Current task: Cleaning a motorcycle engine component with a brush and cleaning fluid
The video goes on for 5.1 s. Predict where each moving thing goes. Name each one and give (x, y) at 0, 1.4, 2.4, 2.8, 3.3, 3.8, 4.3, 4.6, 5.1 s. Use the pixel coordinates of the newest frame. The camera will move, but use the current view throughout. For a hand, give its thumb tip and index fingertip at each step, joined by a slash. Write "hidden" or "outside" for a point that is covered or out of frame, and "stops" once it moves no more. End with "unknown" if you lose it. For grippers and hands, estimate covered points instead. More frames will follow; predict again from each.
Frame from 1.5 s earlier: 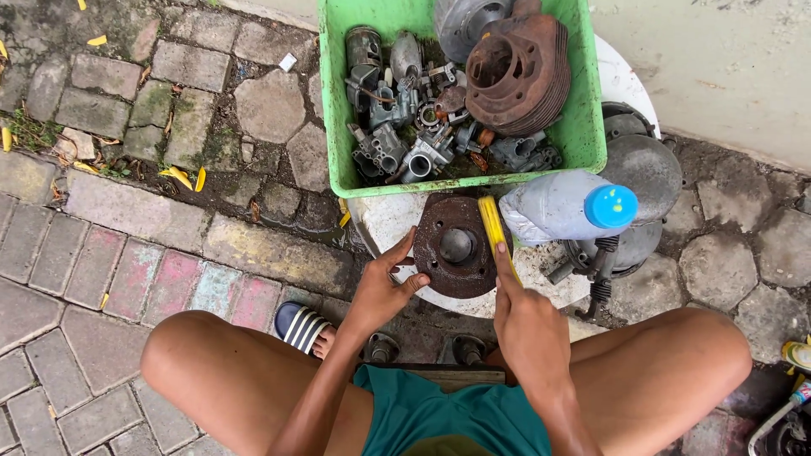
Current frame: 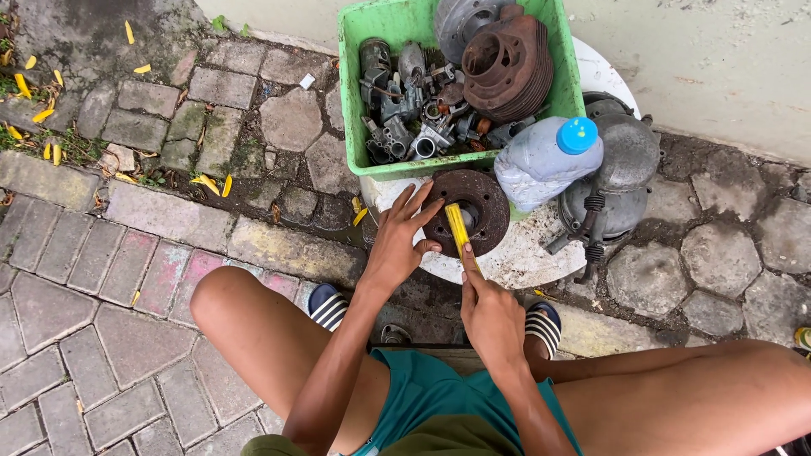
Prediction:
dark rusty finned engine cylinder: (465, 214) (461, 214) (443, 225) (439, 219) (438, 218) (437, 215) (439, 212) (441, 213) (458, 195)
yellow brush with black bristles: (461, 241) (519, 254) (501, 260) (465, 202) (463, 208) (470, 214) (483, 212) (499, 220) (583, 211)
left hand: (437, 249)/(443, 199) (505, 235)/(470, 233) (456, 254)/(433, 257) (449, 251)/(432, 253) (450, 246)/(432, 248) (450, 243)/(432, 247) (446, 229)/(433, 234) (445, 231)/(429, 228) (449, 208)/(425, 191)
right hand: (468, 284)/(467, 249) (505, 280)/(525, 262) (491, 290)/(508, 266) (472, 246)/(466, 207) (494, 248)/(470, 208) (501, 252)/(475, 217) (527, 257)/(492, 214) (529, 253)/(522, 214) (586, 246)/(590, 222)

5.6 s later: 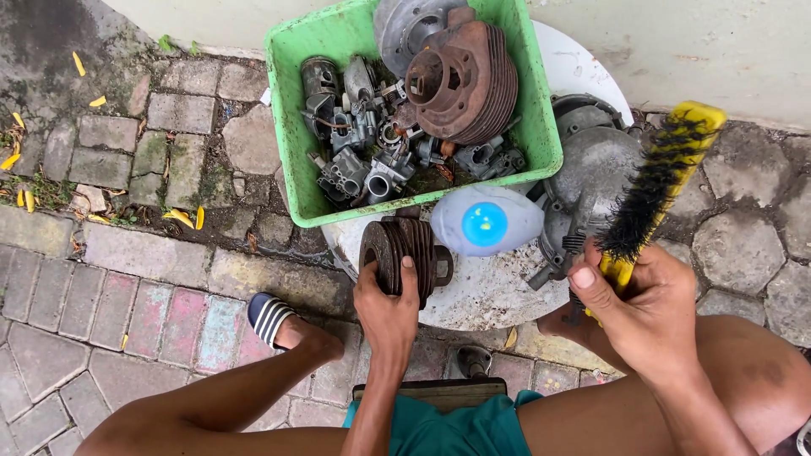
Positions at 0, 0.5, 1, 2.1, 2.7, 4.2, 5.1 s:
dark rusty finned engine cylinder: (403, 262) (400, 271) (411, 283) (374, 279) (399, 279) (399, 272) (405, 273)
yellow brush with black bristles: (637, 228) (624, 211) (647, 204) (435, 264) (456, 260) (449, 259) (465, 281)
left hand: (408, 258)/(373, 262) (393, 281)/(372, 277) (372, 293)/(372, 288) (325, 288)/(354, 271) (353, 292)/(384, 275) (427, 319)/(398, 275) (413, 310)/(401, 279)
right hand: (573, 274)/(586, 274) (585, 239)/(593, 273) (605, 229)/(622, 274) (412, 296)/(423, 292) (434, 284)/(434, 284) (433, 283)/(437, 279) (479, 323)/(472, 293)

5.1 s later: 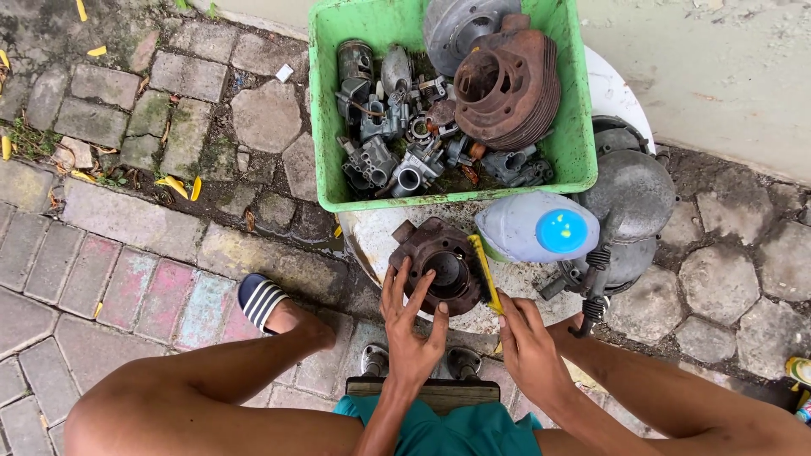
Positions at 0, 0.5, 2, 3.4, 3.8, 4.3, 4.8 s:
yellow brush with black bristles: (489, 281) (420, 265) (424, 223) stops
plastic bottle with blue cap: (535, 228) (535, 228) (533, 221) (591, 303) (612, 316) (621, 315) (640, 355)
left hand: (442, 305)/(433, 272) (411, 283)/(401, 252) (490, 248)/(480, 188) (560, 296)/(562, 285) (593, 298)/(599, 299) (589, 294)/(581, 302) (620, 336)/(612, 347)
right hand: (501, 324)/(498, 294) (419, 326)/(425, 270) (525, 242)/(610, 212) (575, 308)/(561, 244) (578, 302)/(563, 258) (574, 325)/(550, 251) (603, 342)/(581, 307)

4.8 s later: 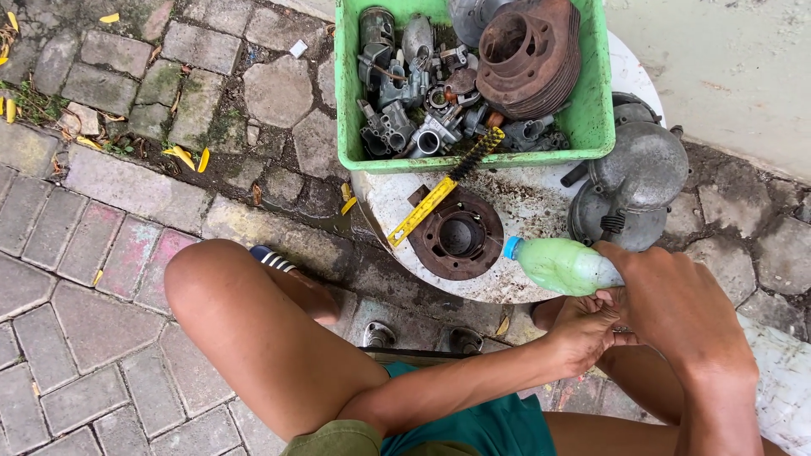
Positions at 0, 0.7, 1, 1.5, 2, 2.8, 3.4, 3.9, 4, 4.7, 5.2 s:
yellow brush with black bristles: (445, 187) (445, 187) (445, 187) (445, 187) (445, 187) (445, 187) (445, 187) (445, 187) (445, 187) (452, 184) (430, 177)
plastic bottle with blue cap: (659, 314) (655, 320) (625, 309) (616, 292) (634, 327) (639, 309) (616, 267) (647, 207) (628, 190) (592, 172) (592, 172)
left hand: (635, 303)/(626, 314) (615, 304)/(623, 313) (604, 301)/(597, 317) (594, 286)/(580, 305) (618, 336)/(598, 341) (621, 313)/(608, 328) (588, 269)/(579, 238) (581, 197)/(597, 168) (568, 182)/(589, 150) (426, 217)/(404, 207) (399, 232)/(400, 234)
right hand: (625, 298)/(603, 266) (629, 311)/(582, 257) (612, 303)/(558, 252) (589, 286)/(548, 236) (594, 313)/(564, 264) (593, 327)/(591, 247) (613, 279)/(640, 252) (602, 238)/(648, 208) (600, 217)/(650, 184) (557, 258)/(620, 229) (504, 257)/(500, 235)

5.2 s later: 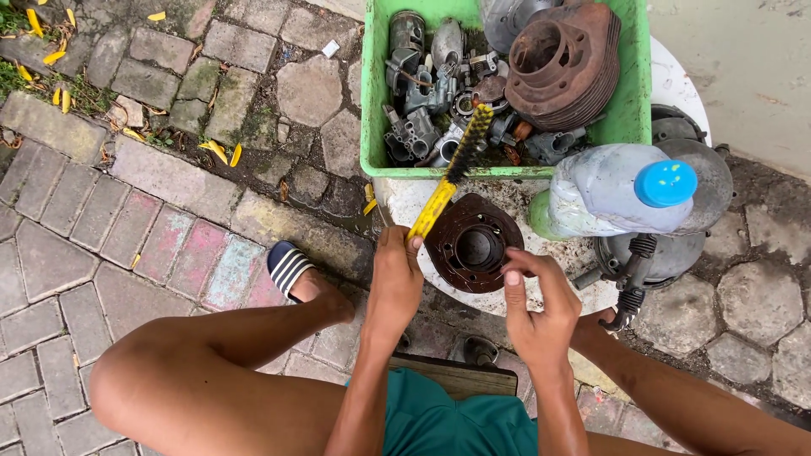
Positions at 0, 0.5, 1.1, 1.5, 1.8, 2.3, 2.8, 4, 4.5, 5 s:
yellow brush with black bristles: (447, 184) (547, 241) (519, 254) (518, 251) (507, 230) (503, 227) (507, 230) (506, 308) (484, 302) (494, 302)
left hand: (412, 238)/(413, 239) (457, 270)/(451, 261) (484, 273)/(466, 225) (485, 273)/(462, 232) (485, 270)/(463, 230) (484, 270)/(465, 235) (476, 272)/(464, 229) (467, 269)/(462, 230) (463, 267)/(463, 230) (466, 262)/(465, 230)
right hand: (514, 272)/(511, 250) (530, 279)/(519, 283) (541, 292)/(539, 269) (532, 284)/(524, 275) (520, 254)/(510, 253) (534, 254)/(509, 242) (529, 254)/(510, 229) (509, 303)/(492, 301) (467, 287)/(455, 248) (484, 300)/(470, 293)

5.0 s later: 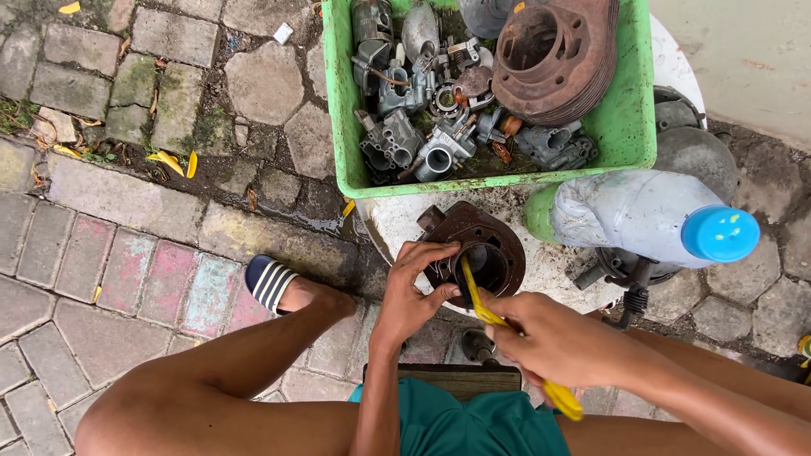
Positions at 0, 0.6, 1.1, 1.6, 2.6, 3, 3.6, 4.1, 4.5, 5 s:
yellow brush with black bristles: (497, 327) (511, 298) (524, 315) (510, 311) (515, 283) (501, 304) (509, 270) (512, 268) (505, 290) (505, 293)
left hand: (463, 289)/(458, 250) (465, 288)/(455, 255) (468, 283)/(463, 247) (488, 250)/(481, 243) (489, 256)/(483, 244) (484, 255)/(480, 242) (477, 258)/(477, 244) stops
right hand: (489, 335)/(471, 322) (550, 323)/(513, 306) (530, 369)/(535, 325) (504, 358)/(509, 318) (519, 328)/(517, 278) (492, 353)/(502, 310) (496, 316)/(509, 272) (501, 313)/(513, 270) (492, 339)/(504, 294) (491, 341)/(505, 295)

